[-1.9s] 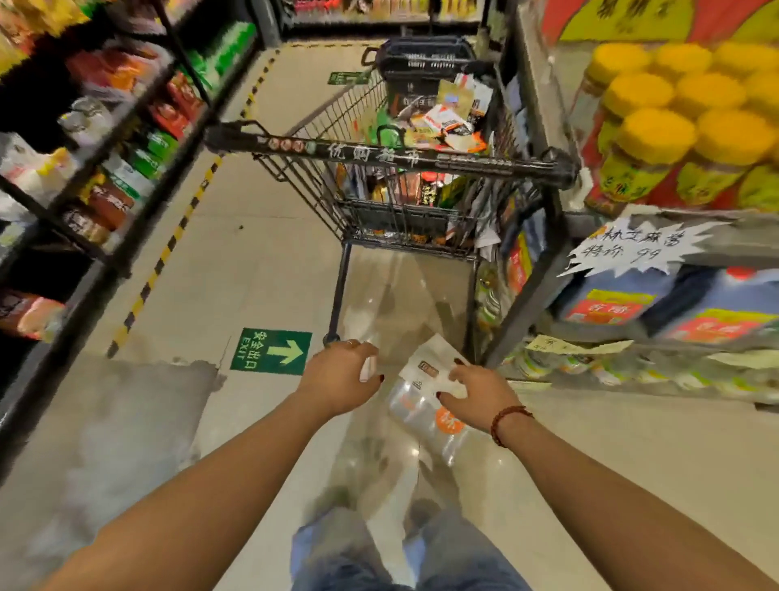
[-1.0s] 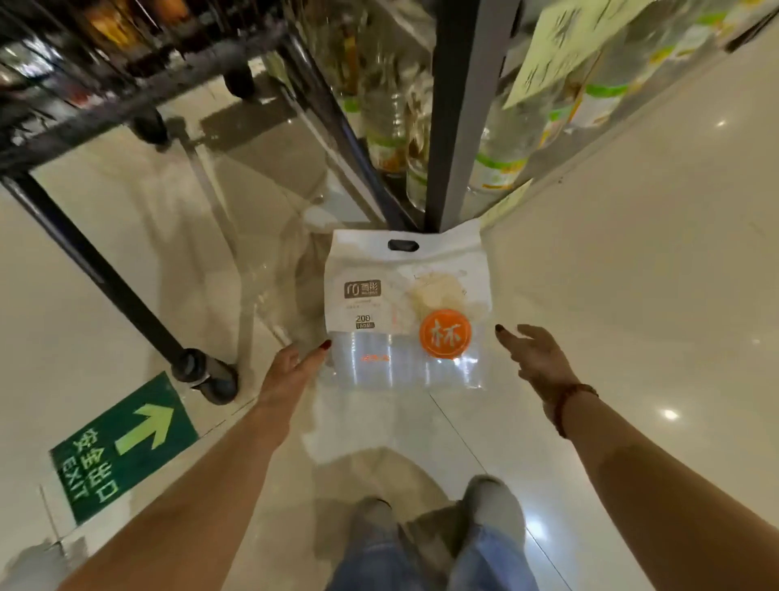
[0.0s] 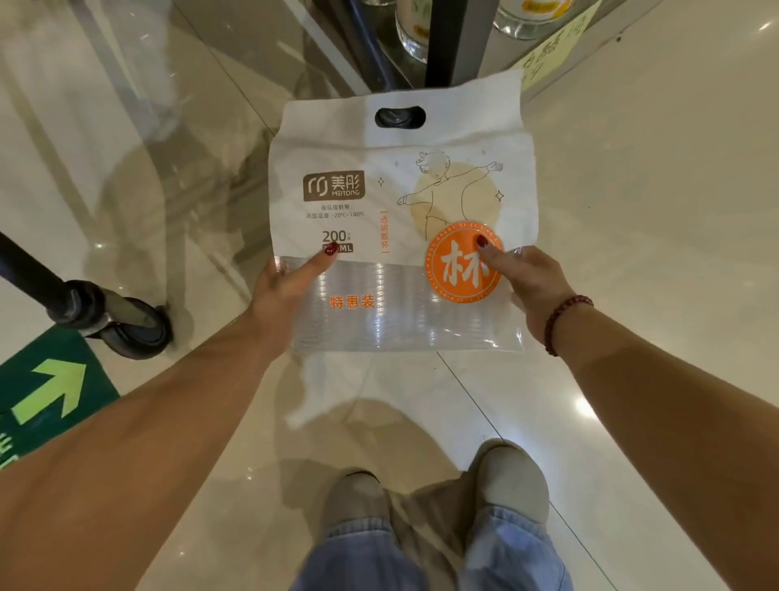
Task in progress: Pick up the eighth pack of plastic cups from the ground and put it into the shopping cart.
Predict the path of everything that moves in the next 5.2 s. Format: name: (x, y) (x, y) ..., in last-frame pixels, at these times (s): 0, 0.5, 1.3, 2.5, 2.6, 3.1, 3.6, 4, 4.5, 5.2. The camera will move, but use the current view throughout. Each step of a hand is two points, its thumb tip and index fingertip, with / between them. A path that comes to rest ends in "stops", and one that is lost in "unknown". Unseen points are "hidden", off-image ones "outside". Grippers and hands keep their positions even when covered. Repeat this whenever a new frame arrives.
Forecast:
white and clear pack of plastic cups: (403, 223) (612, 290) hidden hidden hidden hidden hidden hidden hidden hidden
left hand: (336, 252)/(332, 235) (375, 312)/(356, 271) unknown
right hand: (472, 241)/(504, 269) (733, 278)/(771, 324) unknown

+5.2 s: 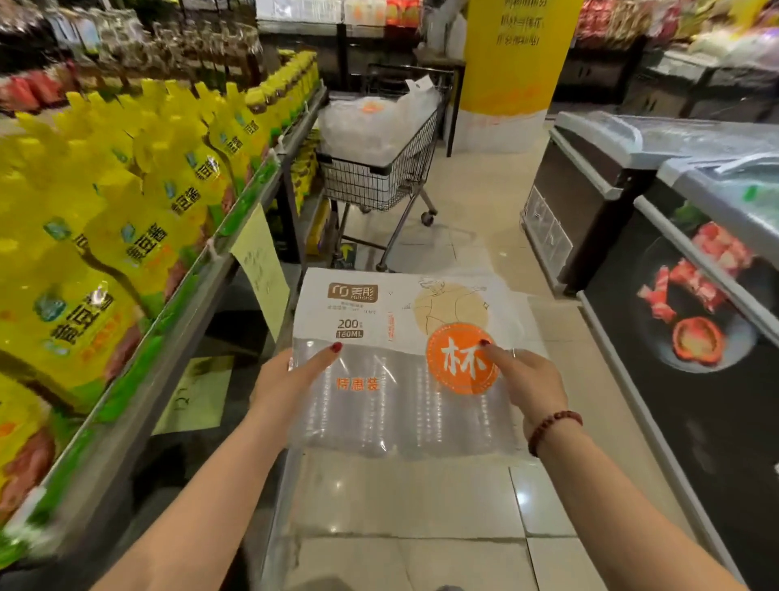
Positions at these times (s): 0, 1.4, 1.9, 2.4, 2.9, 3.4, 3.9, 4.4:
white and clear pack of plastic cups: (405, 362) (387, 90) (382, 50) (368, 32) (371, 55) (373, 69) (371, 56) (372, 57)
left hand: (342, 343)/(329, 345) (358, 94)/(354, 100) (355, 47)/(352, 52) (349, 28)/(344, 34) (361, 57)/(355, 66) (362, 70)/(359, 79) (367, 58)/(364, 55) (429, 59)/(436, 49)
right hand: (481, 343)/(486, 367) (413, 101)/(416, 110) (402, 56)/(404, 64) (391, 48)/(393, 54) (393, 67)/(397, 74) (396, 75)/(401, 85) (402, 61)/(412, 59) (448, 70)/(461, 66)

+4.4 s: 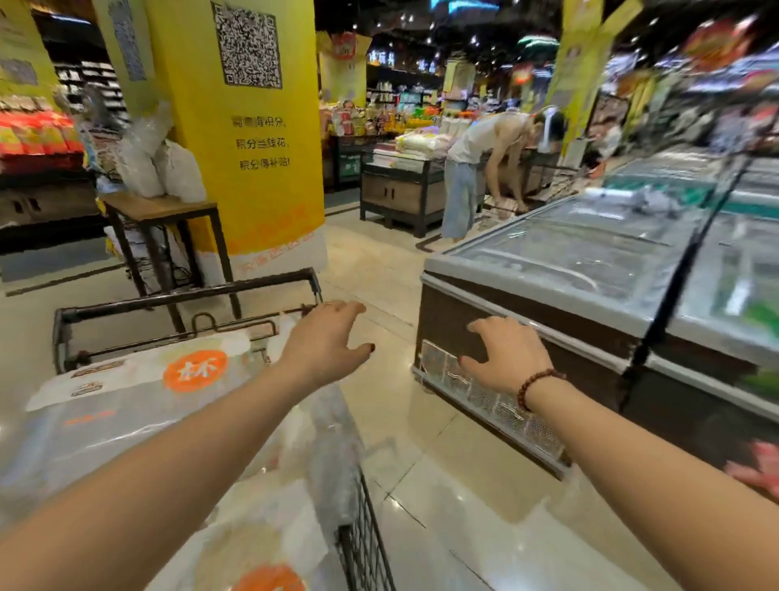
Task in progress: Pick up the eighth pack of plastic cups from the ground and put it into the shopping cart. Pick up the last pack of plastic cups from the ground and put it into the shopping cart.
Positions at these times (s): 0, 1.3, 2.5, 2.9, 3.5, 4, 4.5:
left hand: (376, 338)/(364, 299) outside unknown

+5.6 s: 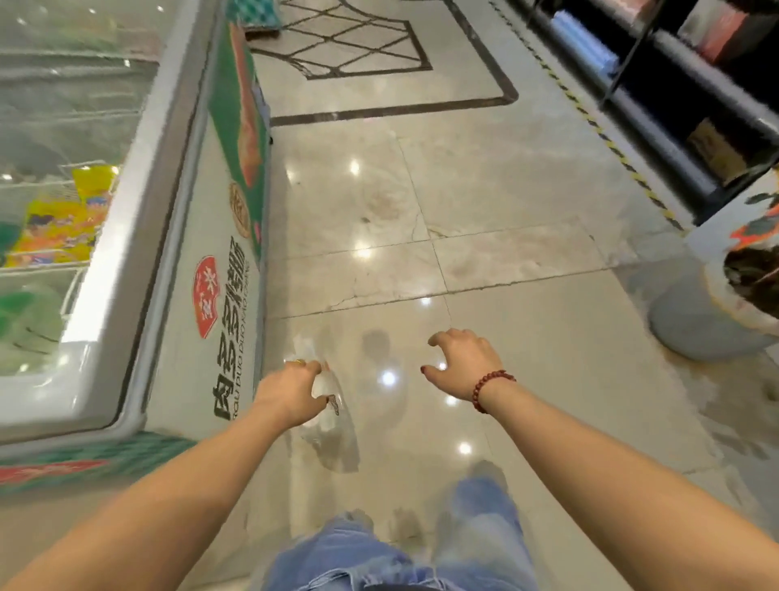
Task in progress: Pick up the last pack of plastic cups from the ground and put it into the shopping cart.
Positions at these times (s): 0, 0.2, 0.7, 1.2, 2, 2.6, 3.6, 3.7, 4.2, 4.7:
white and clear pack of plastic cups: (319, 396) (319, 396) (319, 396) (319, 396) (319, 396) (317, 394) (384, 436) (387, 454) outside outside
left hand: (330, 392)/(320, 365) (351, 395)/(329, 372) (352, 411)/(323, 411) (367, 405)/(343, 424) (339, 415)/(330, 449) (333, 415)/(325, 433) (423, 482)/(424, 501) (436, 502)/(436, 522) outside outside
right hand: (422, 363)/(431, 337) (437, 336)/(434, 313) (382, 326)/(371, 313) (351, 303)/(344, 301) (322, 354)/(309, 341) (321, 373)/(313, 365) (359, 390)/(349, 386) (360, 400)/(344, 397) (314, 532)/(292, 521) outside

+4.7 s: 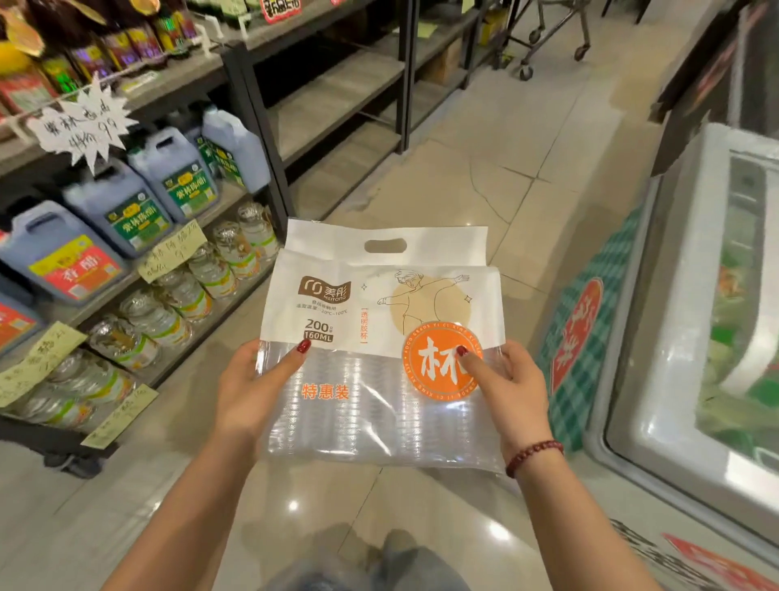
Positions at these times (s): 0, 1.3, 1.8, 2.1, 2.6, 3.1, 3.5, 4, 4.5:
white and clear pack of plastic cups: (383, 347) (473, 50) (514, 12) outside outside outside outside outside outside
left hand: (308, 343)/(295, 336) (440, 38)/(430, 47) (488, 2)/(481, 5) outside outside outside outside outside outside
right hand: (457, 350)/(468, 346) (510, 48)/(515, 61) (543, 11)/(549, 26) outside outside outside outside outside outside

